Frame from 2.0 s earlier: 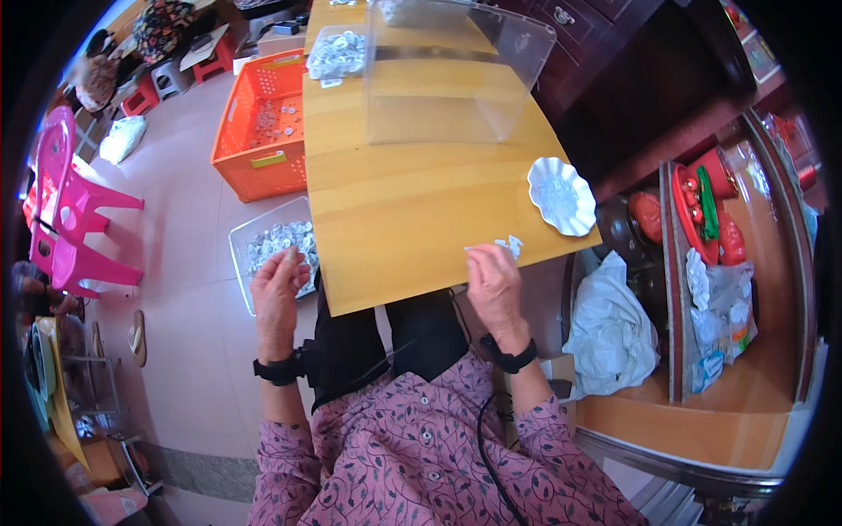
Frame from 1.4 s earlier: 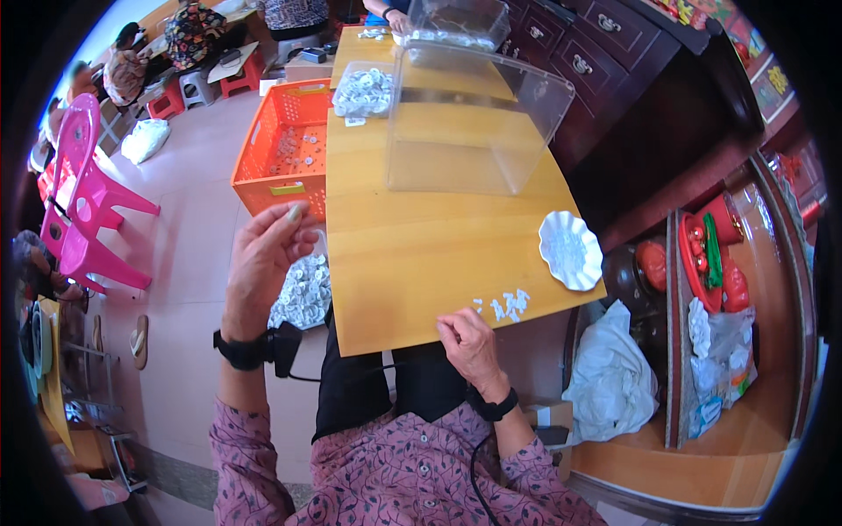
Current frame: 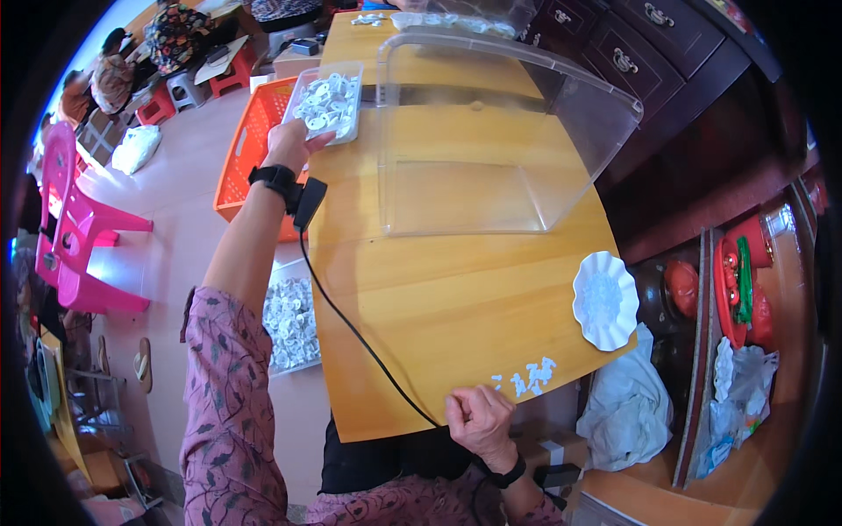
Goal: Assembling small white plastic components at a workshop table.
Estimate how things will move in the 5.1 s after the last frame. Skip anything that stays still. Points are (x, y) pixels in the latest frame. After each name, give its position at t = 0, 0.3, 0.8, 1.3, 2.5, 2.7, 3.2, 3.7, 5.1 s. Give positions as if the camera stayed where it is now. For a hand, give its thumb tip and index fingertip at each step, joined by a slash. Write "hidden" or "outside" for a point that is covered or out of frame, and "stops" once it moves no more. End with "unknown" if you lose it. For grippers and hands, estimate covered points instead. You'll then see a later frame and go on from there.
small clear rectangular plastic tray: (325, 104) (212, 163) (284, 353) (451, 277) (491, 184) (488, 196) (527, 228) (522, 320) (307, 90)
batch of white round plastic parts: (326, 105) (220, 162) (295, 319) (458, 250) (430, 193) (429, 200) (431, 214) stops
left hand: (314, 125)/(317, 124) (191, 213)/(197, 218) (241, 383)/(253, 363) (393, 295)/(409, 290) (444, 260)/(474, 265) (439, 261)/(475, 266) (447, 291)/(481, 300) (446, 337)/(468, 348) (290, 109)/(290, 109)
right hand: (457, 395)/(460, 397) (439, 394)/(443, 397) (384, 429)/(388, 403) (441, 342)/(458, 303) (437, 273)/(439, 270) (440, 296)/(440, 291) (464, 348)/(466, 347) (470, 398)/(480, 403) (405, 415)/(399, 406)

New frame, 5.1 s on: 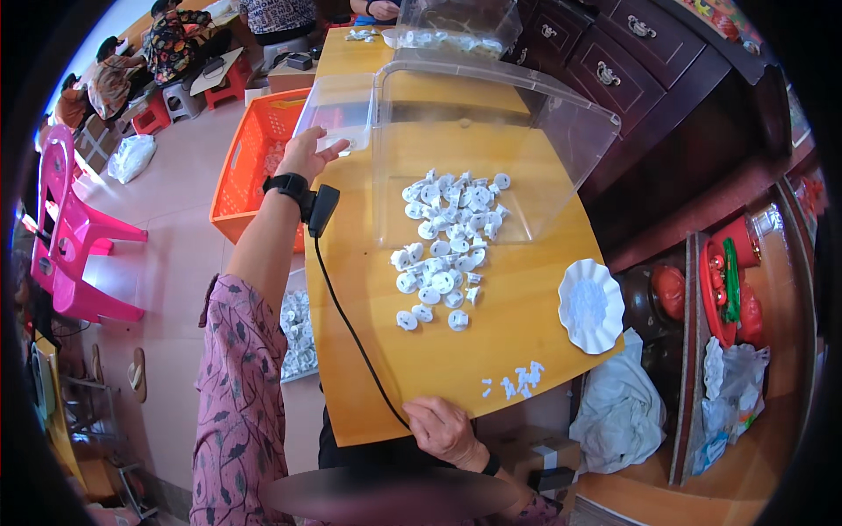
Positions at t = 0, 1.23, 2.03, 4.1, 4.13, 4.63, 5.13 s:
small clear rectangular plastic tray: (338, 113) (352, 97) (352, 97) hidden hidden hidden hidden
white round plastic part: hidden hidden hidden (417, 411) (421, 415) (451, 437) (448, 436)
left hand: (322, 129)/(321, 129) (367, 286)/(374, 279) (422, 355)/(420, 340) (417, 423)/(410, 390) (421, 429)/(415, 395) (448, 450)/(449, 420) (447, 452)/(445, 416)
right hand: (415, 415)/(410, 406) (419, 405)/(414, 400) (418, 401)/(417, 398) (450, 460)/(454, 458) (455, 457)/(458, 455) (466, 446)/(467, 441) (465, 447)/(470, 443)

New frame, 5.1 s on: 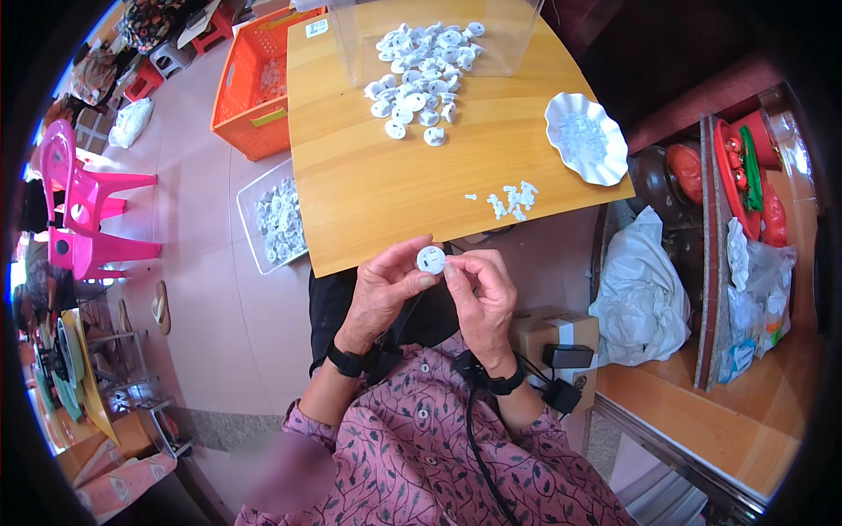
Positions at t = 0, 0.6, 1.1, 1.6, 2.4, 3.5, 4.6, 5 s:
left hand: (429, 279)/(426, 237) (427, 273)/(430, 247) (427, 275)/(432, 248) (427, 272)/(432, 247) (415, 268)/(423, 245) (415, 272)/(424, 251) (290, 212)/(292, 204) (418, 221)/(416, 213)
right hand: (448, 269)/(453, 264) (445, 269)/(450, 264) (443, 270)/(448, 267) (443, 270)/(447, 267) (437, 273)/(441, 269) (433, 271)/(435, 273) (397, 320)/(405, 314) (409, 312)/(416, 307)

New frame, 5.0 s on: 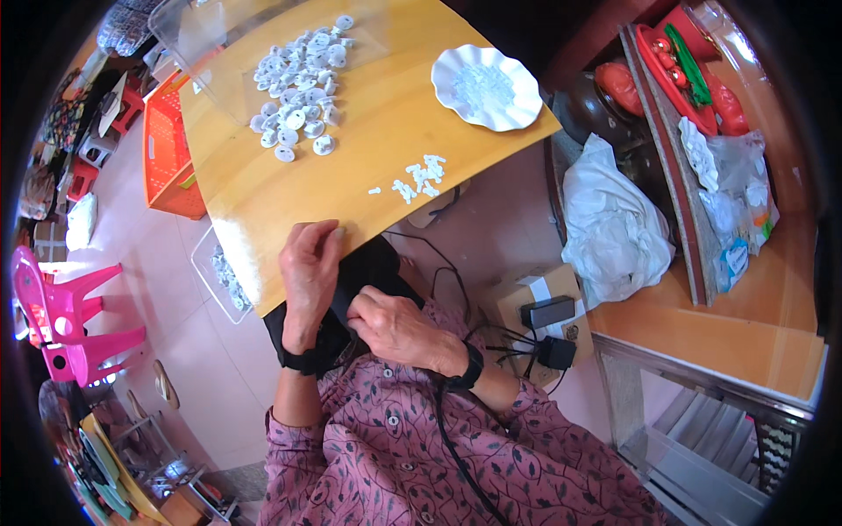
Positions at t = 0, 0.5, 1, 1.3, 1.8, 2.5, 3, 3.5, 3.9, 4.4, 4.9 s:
white round plastic part: (322, 145) (322, 145) (322, 146) (325, 173) (332, 220) (339, 254) (337, 259) (338, 262) stops
tiny white plastic pin: (375, 191) (375, 191) (374, 210) (374, 223) (373, 243) (349, 258) (337, 259) (338, 259) (337, 261) (336, 263) hidden
left hand: (335, 233)/(332, 225) (348, 223)/(344, 217) (328, 168)/(329, 141) (335, 177)/(337, 162) (333, 224)/(329, 208) (320, 256)/(333, 237) (323, 262)/(335, 243) (326, 263)/(335, 245) (334, 265)/(341, 250) stops
right hand: (356, 323)/(360, 316) (396, 212)/(391, 196) (383, 241)/(376, 214) (391, 238)/(381, 225) (388, 237)/(389, 236) (365, 258)/(362, 237) (355, 257)/(348, 231) (355, 258)/(347, 233) (357, 259)/(347, 238) (352, 262)/(357, 256) (351, 262)/(360, 259)

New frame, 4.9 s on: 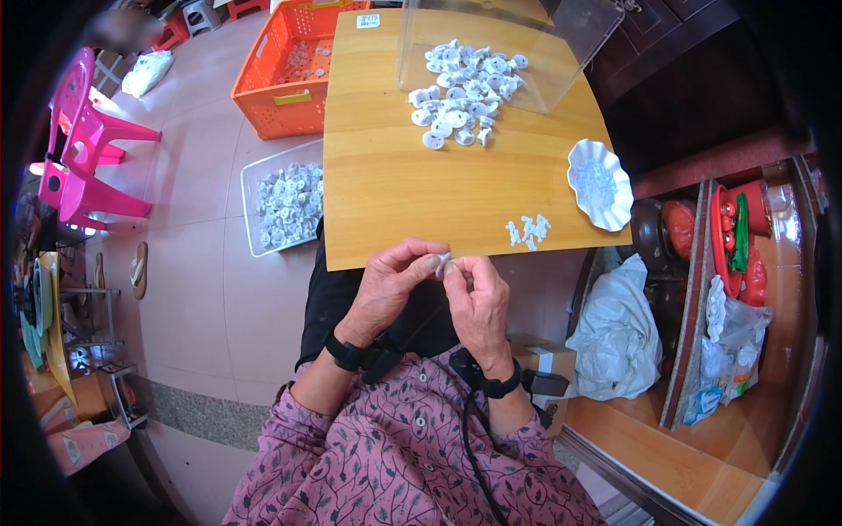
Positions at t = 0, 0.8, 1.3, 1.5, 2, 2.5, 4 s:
white round plastic part: (442, 264) (315, 202) hidden hidden hidden hidden hidden
white round plastic part: (433, 139) (433, 139) (433, 139) (433, 139) (428, 136) (464, 220) (441, 266)
left hand: (433, 259)/(443, 249) (300, 202)/(310, 194) (283, 189)/(285, 184) (362, 181)/(364, 176) (434, 142)/(429, 129) (463, 213)/(462, 212) (436, 260)/(448, 247)
right hand: (448, 267)/(455, 268) (465, 276)/(469, 275) (510, 260)/(536, 247) (508, 253)/(536, 239) (511, 236)/(530, 220) (516, 244)/(518, 235) (516, 246)/(518, 241)

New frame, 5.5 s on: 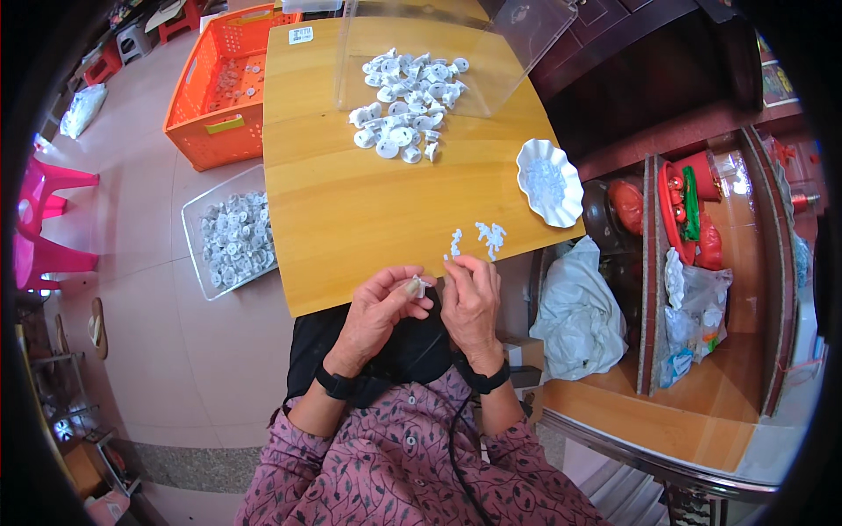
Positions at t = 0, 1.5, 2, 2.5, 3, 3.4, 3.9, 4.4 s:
tiny white plastic pin: (446, 258) (434, 291) (431, 293) hidden hidden hidden hidden hidden
right hand: (451, 278)/(451, 263) (439, 297)/(440, 295) (435, 298)/(440, 295) (432, 298)/(438, 296) (429, 300)/(436, 296) (428, 301)/(436, 296) (423, 300)/(431, 295) (422, 301)/(429, 297)

